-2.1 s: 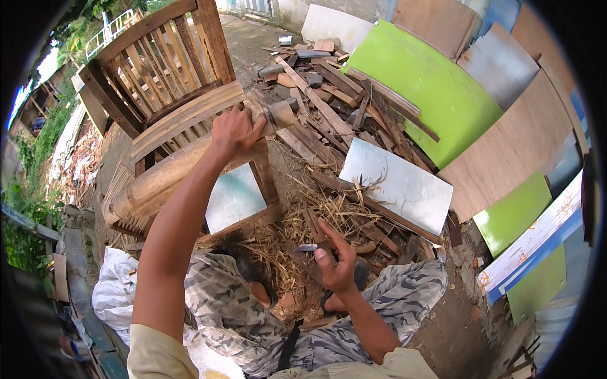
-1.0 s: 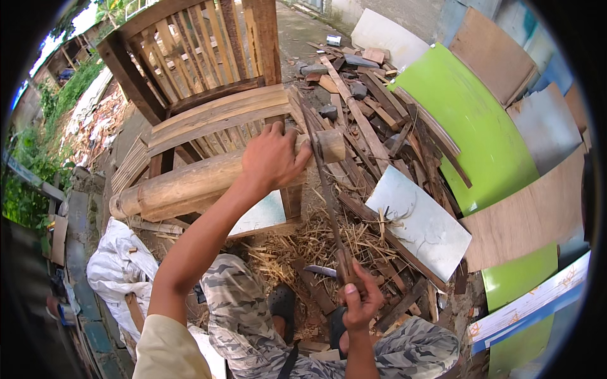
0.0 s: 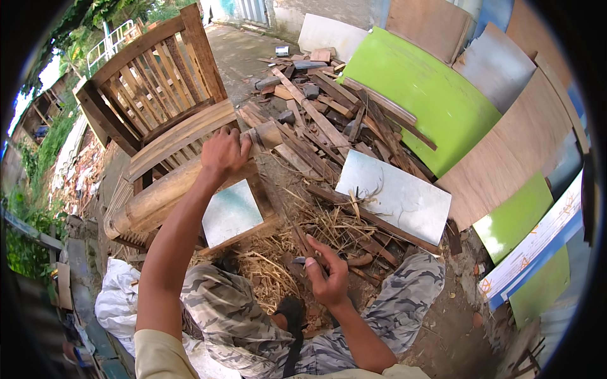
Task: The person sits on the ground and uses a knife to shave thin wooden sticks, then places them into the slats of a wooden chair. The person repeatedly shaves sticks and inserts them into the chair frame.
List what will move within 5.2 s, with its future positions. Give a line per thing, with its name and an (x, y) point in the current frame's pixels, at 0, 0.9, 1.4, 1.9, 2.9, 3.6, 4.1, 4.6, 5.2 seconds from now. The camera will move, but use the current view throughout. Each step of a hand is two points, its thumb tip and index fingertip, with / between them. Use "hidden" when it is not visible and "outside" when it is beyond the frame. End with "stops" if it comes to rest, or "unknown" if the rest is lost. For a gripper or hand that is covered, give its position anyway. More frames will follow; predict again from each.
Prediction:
hand saw with wooden handle: (280, 204) (278, 192) (277, 189) (278, 186) (265, 166) (275, 200) (274, 197) (272, 188) (261, 148)
right hand: (308, 256)/(309, 234) (305, 240)/(305, 220) (307, 239)/(305, 219) (298, 231)/(300, 211) (283, 214)/(285, 195) (297, 252)/(300, 229) (301, 257)/(303, 235) (296, 243)/(299, 221) (277, 196)/(280, 176)

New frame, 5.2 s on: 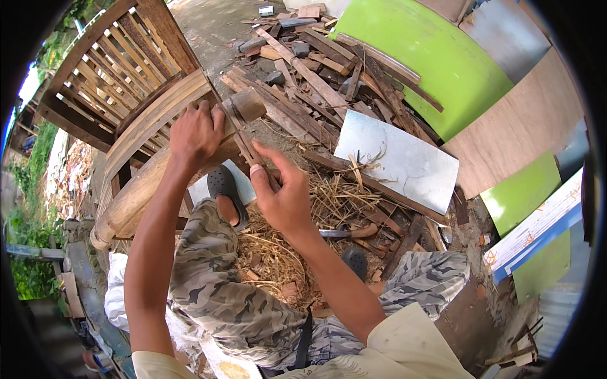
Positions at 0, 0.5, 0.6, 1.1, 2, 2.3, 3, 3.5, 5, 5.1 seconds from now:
hand saw with wooden handle: (232, 128) (243, 145) (254, 179) (257, 189) (270, 184) (252, 156) (239, 122) (237, 128) (237, 123) (246, 141)
thick bamboo pole: (171, 163) (171, 163) (167, 167) (171, 165) (169, 173) (169, 173) (169, 169) (165, 174) stops
left hand: (216, 109)/(203, 113) (215, 109)/(204, 115) (213, 112)/(201, 118) (209, 112)/(199, 116) (213, 110)/(206, 116) (218, 108)/(209, 115) (219, 105)/(211, 112) (217, 106)/(209, 113) (206, 116)/(186, 151) (205, 117)/(184, 153)
right hand: (259, 184)/(261, 158) (272, 206)/(274, 180) (291, 248)/(293, 220) (290, 255)/(292, 225) (301, 247)/(302, 221) (291, 225)/(292, 198) (279, 192)/(282, 167) (271, 181)/(274, 157) (275, 191)/(276, 153) (285, 210)/(287, 173)

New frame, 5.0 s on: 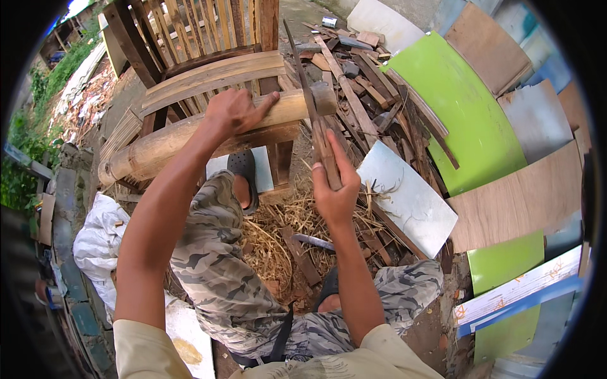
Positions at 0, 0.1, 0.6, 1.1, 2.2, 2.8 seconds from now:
hand saw with wooden handle: (312, 114) (313, 132) (314, 166) (316, 173) (310, 102) (301, 98)
right hand: (322, 184)/(335, 152) (325, 205)/(338, 173) (324, 230)/(336, 197) (328, 242)/(337, 211) (320, 169)/(331, 134) (314, 161)/(325, 125)

